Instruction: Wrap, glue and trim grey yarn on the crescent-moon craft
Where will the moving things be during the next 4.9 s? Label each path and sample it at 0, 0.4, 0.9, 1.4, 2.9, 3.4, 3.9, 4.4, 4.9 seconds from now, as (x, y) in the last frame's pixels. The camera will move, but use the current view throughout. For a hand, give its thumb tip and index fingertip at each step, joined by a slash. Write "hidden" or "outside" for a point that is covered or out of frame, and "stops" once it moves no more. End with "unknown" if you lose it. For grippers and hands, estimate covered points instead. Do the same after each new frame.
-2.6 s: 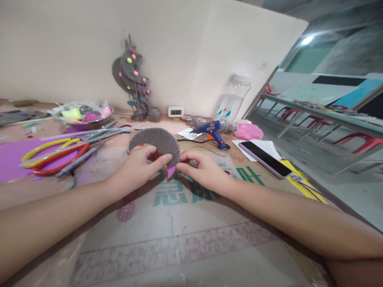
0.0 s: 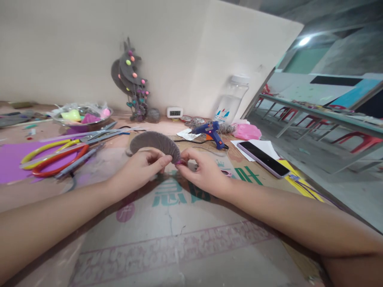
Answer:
grey yarn-wrapped crescent moon: (159, 142) (160, 152) (160, 136) (158, 136) (147, 135) stops
blue hot glue gun: (212, 132) (212, 132) (212, 132) (212, 131) (199, 160) (197, 159) (196, 159) (196, 159) (198, 157)
left hand: (172, 157)/(164, 171) (168, 156)/(176, 158) (165, 145)/(167, 154) (165, 145)/(163, 158) (161, 145)/(157, 149) stops
right hand: (180, 165)/(181, 165) (185, 168)/(182, 169) (185, 158)/(184, 153) (214, 140)/(223, 138) (191, 169)/(199, 168) (189, 168)/(198, 167) (189, 168)/(200, 168) (189, 168)/(201, 166) (191, 164)/(202, 165)

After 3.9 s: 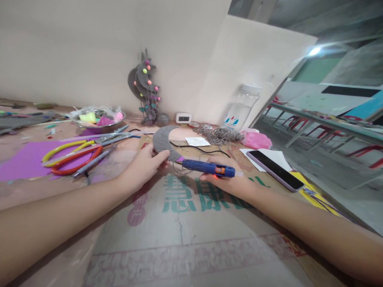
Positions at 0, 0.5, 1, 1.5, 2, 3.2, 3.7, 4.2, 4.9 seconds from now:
grey yarn-wrapped crescent moon: (161, 141) (161, 141) (160, 141) (160, 140) (161, 140) (165, 144) (168, 146) (174, 147) (172, 145)
blue hot glue gun: (208, 167) (208, 167) (209, 164) (211, 163) (210, 155) (226, 141) stops
left hand: (173, 151)/(169, 156) (172, 151)/(169, 155) (171, 151)/(169, 155) (172, 151)/(169, 156) (172, 151)/(169, 155) (178, 154)/(174, 154) (178, 156)/(180, 155) (185, 174)/(182, 164) (184, 171)/(180, 159)
right hand: (200, 176)/(211, 176) (200, 175)/(211, 174) (201, 172)/(212, 173) (203, 169)/(208, 169) (204, 160)/(208, 160) (187, 182)/(185, 181) (187, 185)/(188, 183) (198, 170)/(191, 172) (199, 162)/(197, 165)

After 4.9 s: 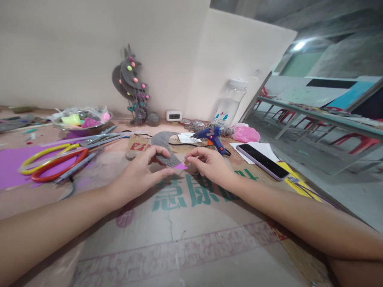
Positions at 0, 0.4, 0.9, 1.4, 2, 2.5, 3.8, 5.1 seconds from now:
grey yarn-wrapped crescent moon: (160, 143) (163, 145) (164, 146) (176, 151) (181, 149) (181, 149) (170, 150) (170, 149)
left hand: (173, 168)/(169, 157) (166, 158)/(167, 163) (162, 155)/(168, 165) (167, 162)/(165, 174) (168, 163)/(175, 164) (170, 165)/(168, 168) (168, 159)/(172, 161) (170, 169)/(172, 161)
right hand: (188, 158)/(186, 161) (190, 157)/(184, 155) (179, 176)/(174, 163) (181, 164)/(184, 170) (185, 158)/(188, 164) (185, 158)/(189, 165) (182, 169)/(183, 163) (185, 166)/(178, 166)

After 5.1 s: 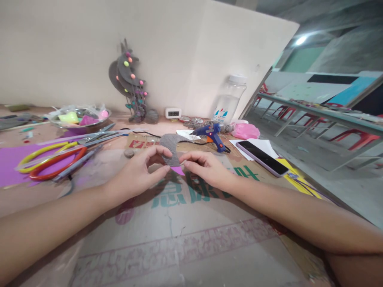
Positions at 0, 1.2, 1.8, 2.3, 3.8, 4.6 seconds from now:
grey yarn-wrapped crescent moon: (169, 146) (178, 146) stops
left hand: (169, 166)/(170, 158) (166, 156)/(172, 160) (165, 159)/(169, 153) (164, 160)/(167, 157) (173, 166)/(174, 169) (165, 152)/(167, 165)
right hand: (184, 163)/(178, 163) (183, 160)/(184, 166) (182, 160)/(184, 166) (182, 160)/(184, 166) stops

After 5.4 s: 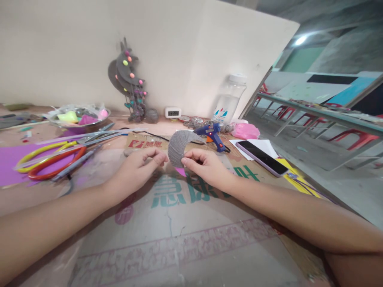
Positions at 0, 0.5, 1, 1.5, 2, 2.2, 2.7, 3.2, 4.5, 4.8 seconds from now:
grey yarn-wrapped crescent moon: (177, 146) (175, 147) (175, 148) (174, 148) (171, 148) (172, 151) (175, 158) (173, 152) (163, 143) (164, 142)
left hand: (166, 154)/(164, 166) (170, 157)/(167, 163) (153, 145)/(156, 161) (163, 150)/(172, 164) (170, 160)/(162, 172) (170, 161)/(160, 174) (173, 167)/(163, 179) (171, 162)/(162, 174) (162, 150)/(159, 163) (163, 151)/(160, 163)
right hand: (182, 161)/(184, 166) (181, 164)/(183, 170) (181, 163)/(183, 168) (181, 165)/(182, 169) (185, 161)/(182, 157) (183, 166)/(176, 163) (186, 166)/(181, 171) (182, 161)/(184, 167) (212, 173)/(213, 169) (211, 163)/(210, 164)

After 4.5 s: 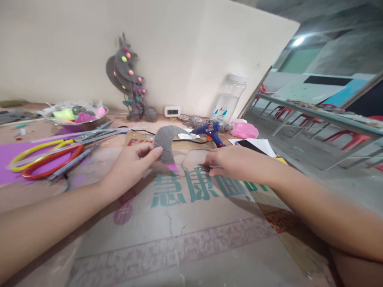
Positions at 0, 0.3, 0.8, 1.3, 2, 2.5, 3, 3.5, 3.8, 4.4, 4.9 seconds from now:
grey yarn-wrapped crescent moon: (163, 142) (164, 141) (169, 146) (171, 147) (173, 150) (172, 150) (173, 151) (172, 150) (164, 141) (166, 140) (155, 132)
small pink thread snips: (209, 168) (207, 161) (192, 159) (187, 161) (186, 163) (188, 160) (186, 163) (188, 161) (194, 159) (192, 193) (192, 193)
left hand: (162, 149)/(159, 162) (163, 150)/(160, 162) (167, 155)/(166, 167) (170, 157)/(161, 170) (171, 158)/(166, 171) (170, 157)/(169, 169) (171, 158)/(165, 172) (172, 157)/(168, 170) (163, 147)/(163, 159) (164, 149)/(163, 158) (163, 148)/(162, 150)
right hand: (212, 172)/(212, 168) (211, 162)/(209, 163) (189, 165)/(184, 154) (187, 166)/(182, 158) (187, 167)/(181, 158) (190, 161)/(182, 154) (186, 167)/(181, 159) (189, 165)/(182, 158) (194, 166)/(185, 153) (184, 169)/(182, 167) (185, 176)/(187, 174)

